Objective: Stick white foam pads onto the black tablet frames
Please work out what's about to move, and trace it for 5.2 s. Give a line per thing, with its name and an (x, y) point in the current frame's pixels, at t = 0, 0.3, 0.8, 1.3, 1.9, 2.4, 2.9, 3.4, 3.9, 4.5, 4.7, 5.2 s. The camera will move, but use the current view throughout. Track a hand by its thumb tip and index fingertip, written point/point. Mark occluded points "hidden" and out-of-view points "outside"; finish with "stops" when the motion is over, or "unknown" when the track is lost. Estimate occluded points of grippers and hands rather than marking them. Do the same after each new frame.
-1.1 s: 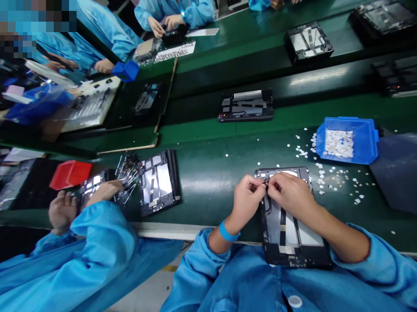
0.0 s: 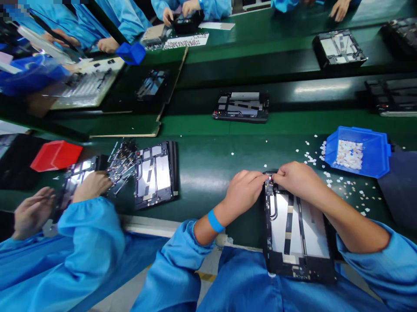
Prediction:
left hand: (262, 184)/(269, 179) (263, 186)/(270, 179) (260, 182)/(270, 179) (259, 183)/(269, 178) (272, 187)/(277, 182) (287, 193)/(285, 194) (268, 193)/(272, 191) (271, 181)/(272, 184) (272, 175)/(273, 180) stops
right hand: (276, 176)/(282, 186) (278, 177)/(279, 182) (286, 190)/(270, 185) outside outside (299, 199)/(290, 200) (289, 185)/(276, 177) stops

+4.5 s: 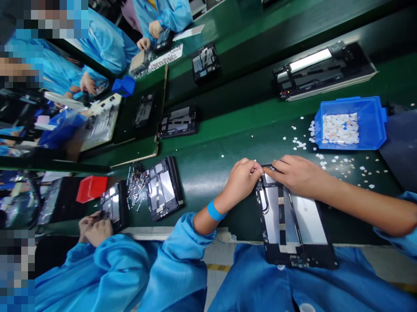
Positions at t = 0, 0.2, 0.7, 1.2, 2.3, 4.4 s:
black tablet frame with white edge: (323, 71) (323, 71) (323, 71) (323, 71) (323, 71) (224, 103)
left hand: (259, 170)/(261, 174) (259, 170)/(260, 175) (259, 171)/(261, 175) (260, 171)/(260, 174) (259, 185)/(263, 175) (190, 157)/(195, 154)
right hand: (279, 175)/(266, 171) (279, 175)/(266, 170) (279, 175)/(267, 171) (278, 175)/(266, 170) (278, 176)/(267, 170) (246, 94)/(255, 98)

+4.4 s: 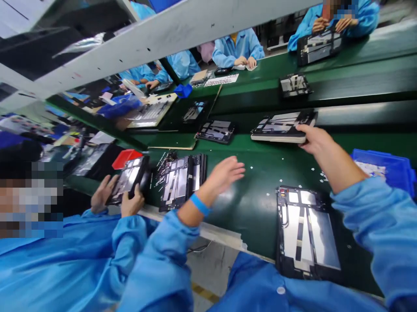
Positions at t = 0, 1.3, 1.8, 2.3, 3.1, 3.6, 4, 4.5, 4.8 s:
black tablet frame with silver panel: (216, 131) (218, 131) (248, 156) (330, 226) (321, 248) stops
black tablet frame with white edge: (283, 127) (334, 231) (334, 231) hidden hidden hidden hidden hidden hidden
left hand: (235, 158)/(235, 158) (231, 134)/(227, 138) unknown
right hand: (294, 124)/(300, 129) (348, 245)/(340, 229) unknown

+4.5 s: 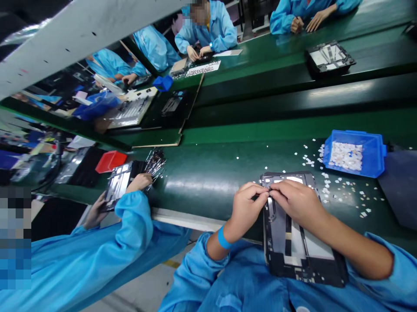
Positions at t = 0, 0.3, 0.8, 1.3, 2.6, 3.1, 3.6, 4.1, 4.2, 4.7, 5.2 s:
left hand: (267, 193)/(270, 195) (269, 193)/(272, 194) (267, 187)/(262, 186) (266, 192)/(268, 193) (256, 185)/(261, 180) (259, 187)/(266, 181) (261, 189)/(269, 183) (256, 186)/(268, 182) (257, 186)/(268, 182) (258, 186)/(266, 181) (256, 187)/(264, 181)
right hand: (273, 191)/(270, 190) (278, 186)/(278, 194) (304, 182)/(302, 185) (276, 189)/(276, 196) (297, 176)/(298, 181) (274, 178)/(281, 187) (277, 179)/(277, 181) (285, 194)/(270, 186) (284, 195)/(269, 186) (284, 194)/(270, 186) outside

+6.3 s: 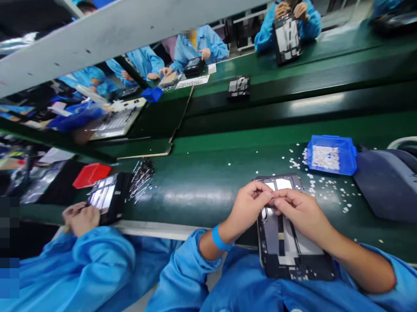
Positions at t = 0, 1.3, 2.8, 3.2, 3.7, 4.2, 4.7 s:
left hand: (269, 191)/(267, 193) (261, 181)/(262, 185) (257, 182)/(259, 185) (262, 182)/(261, 185) (258, 182)/(260, 185) (259, 182)/(260, 185) (259, 183)/(257, 178)
right hand: (275, 198)/(269, 200) (276, 185)/(266, 182) stops

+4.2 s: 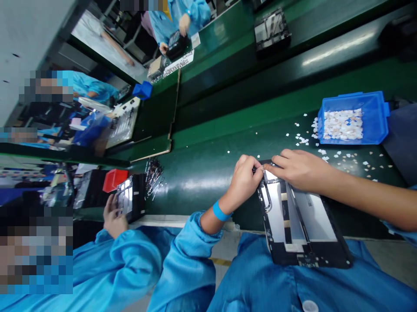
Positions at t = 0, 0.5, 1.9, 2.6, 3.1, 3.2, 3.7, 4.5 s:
black tablet frame with silver panel: (302, 215) (302, 215) hidden (181, 185) stops
right hand: (281, 170)/(268, 168) (280, 171)/(269, 167) (290, 175)/(282, 169) (273, 170)/(263, 168) (263, 175)/(262, 178) (263, 176)/(263, 178) (262, 181)/(264, 183) (265, 175)/(263, 179)

